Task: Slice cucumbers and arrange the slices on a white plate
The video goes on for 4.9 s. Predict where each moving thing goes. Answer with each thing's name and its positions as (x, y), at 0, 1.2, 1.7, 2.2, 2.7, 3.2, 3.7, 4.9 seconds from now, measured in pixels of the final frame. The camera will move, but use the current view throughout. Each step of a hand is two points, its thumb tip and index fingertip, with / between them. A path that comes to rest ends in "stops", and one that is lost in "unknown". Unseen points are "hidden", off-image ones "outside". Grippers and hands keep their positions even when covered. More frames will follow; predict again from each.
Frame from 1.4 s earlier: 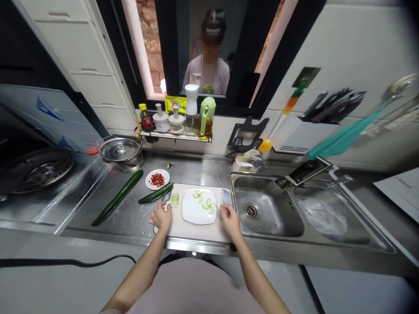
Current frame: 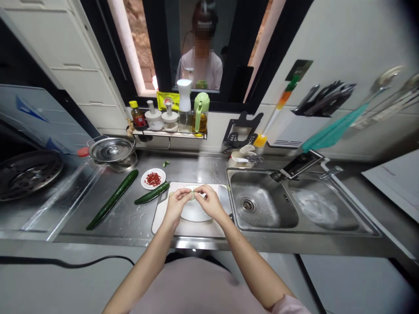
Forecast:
thin cucumber slice: (192, 194) (193, 190) (195, 190) (194, 200) (196, 208) (194, 210) stops
left hand: (193, 194)/(190, 191) (193, 190)/(190, 185) (195, 190)/(190, 181) (194, 199)/(192, 191) (193, 208)/(196, 201) (192, 209)/(195, 206) stops
right hand: (195, 193)/(194, 193) (196, 193)/(194, 193) (198, 193)/(197, 196) (197, 203)/(196, 205) (199, 211)/(197, 213) (198, 214)/(196, 213) stops

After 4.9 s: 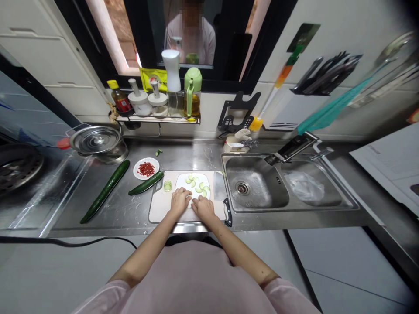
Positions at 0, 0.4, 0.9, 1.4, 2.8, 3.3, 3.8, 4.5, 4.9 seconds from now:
thin cucumber slice: hidden hidden hidden hidden (168, 186) (192, 189) (192, 188) (190, 183) (191, 183)
left hand: (190, 196)/(192, 195) (190, 196)/(192, 195) (184, 192)/(185, 190) (172, 196)/(172, 193) (166, 188)/(167, 185) (188, 188)/(189, 188) (191, 189)/(191, 189) (188, 181)/(191, 181) (191, 182)/(188, 176)
right hand: (193, 203)/(194, 203) (193, 203)/(194, 203) (201, 196)/(200, 194) (215, 195)/(212, 195) (210, 194)/(207, 194) (196, 191)/(194, 187) (193, 188)/(195, 192) (192, 184)/(190, 186) (193, 183)/(192, 185)

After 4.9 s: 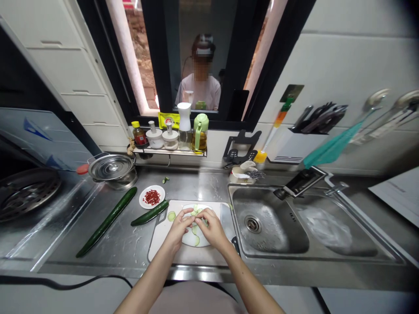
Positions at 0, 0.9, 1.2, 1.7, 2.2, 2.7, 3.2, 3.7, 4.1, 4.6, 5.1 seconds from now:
thin cucumber slice: (195, 217) (192, 217) (193, 219) (195, 223) (195, 231) (194, 235) stops
left hand: (195, 216)/(193, 209) (194, 216)/(189, 204) (194, 217)/(188, 206) (194, 223)/(192, 213) (189, 232)/(191, 228) (189, 235)/(192, 233) (189, 236)/(191, 233) (190, 234)/(192, 233) (190, 232)/(190, 230) (194, 232)/(192, 232) (195, 232)/(192, 232)
right hand: (197, 218)/(196, 220) (195, 218)/(197, 220) (195, 221)/(197, 223) (197, 222)/(200, 224) (197, 229)/(198, 229) (198, 231)/(198, 231) (199, 231)/(198, 231) (200, 230)/(199, 229) (207, 226)/(206, 226) (205, 233)/(206, 233) (199, 239)/(201, 238)

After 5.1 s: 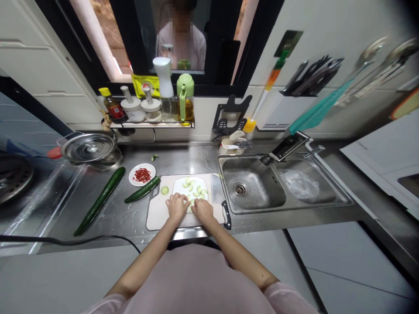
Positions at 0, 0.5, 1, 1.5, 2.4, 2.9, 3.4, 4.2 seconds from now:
thin cucumber slice: (165, 190) (165, 190) (165, 190) (165, 190) (165, 190) (165, 191) (172, 192) (187, 192)
left hand: (189, 201)/(187, 201) (189, 200)/(187, 201) (167, 195)/(161, 190) stops
right hand: (193, 206)/(195, 205) (194, 205)/(196, 206) (203, 205)/(203, 208) (202, 202)/(202, 205) (203, 205)/(202, 209) (200, 205)/(199, 208) (198, 205)/(198, 209) (188, 193)/(190, 194)

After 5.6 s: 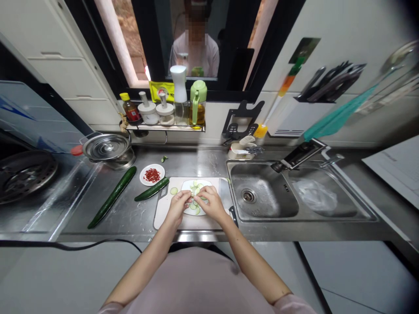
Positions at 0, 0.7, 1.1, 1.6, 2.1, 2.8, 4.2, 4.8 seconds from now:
left hand: (192, 192)/(190, 192) (193, 193)/(187, 187) (192, 191)/(186, 184) (191, 190)/(185, 184) (188, 193)/(184, 187) (183, 193)/(185, 187) (186, 193)/(187, 190) (187, 193)/(188, 191)

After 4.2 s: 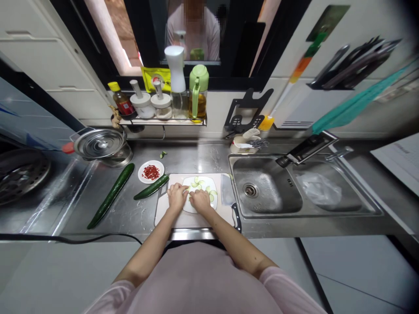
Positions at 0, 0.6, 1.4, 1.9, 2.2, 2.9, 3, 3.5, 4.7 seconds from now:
thin cucumber slice: hidden hidden hidden (174, 188) (174, 188) (176, 188) (175, 188) (195, 179) (196, 183)
left hand: (187, 190)/(188, 187) (188, 190)/(189, 188) (187, 192)/(187, 189) (169, 191)/(167, 188) (168, 196)/(166, 193) (175, 190)/(174, 188) (176, 187)/(175, 187) (193, 179)/(189, 176) (196, 185)/(195, 184)
right hand: (191, 196)/(191, 195) (191, 197)/(191, 195) (190, 198)/(190, 195) (219, 183)/(217, 181) (232, 193)/(229, 191) (225, 201)/(223, 200) (224, 200)/(222, 199) (204, 181)/(203, 177) (197, 182)/(199, 186)

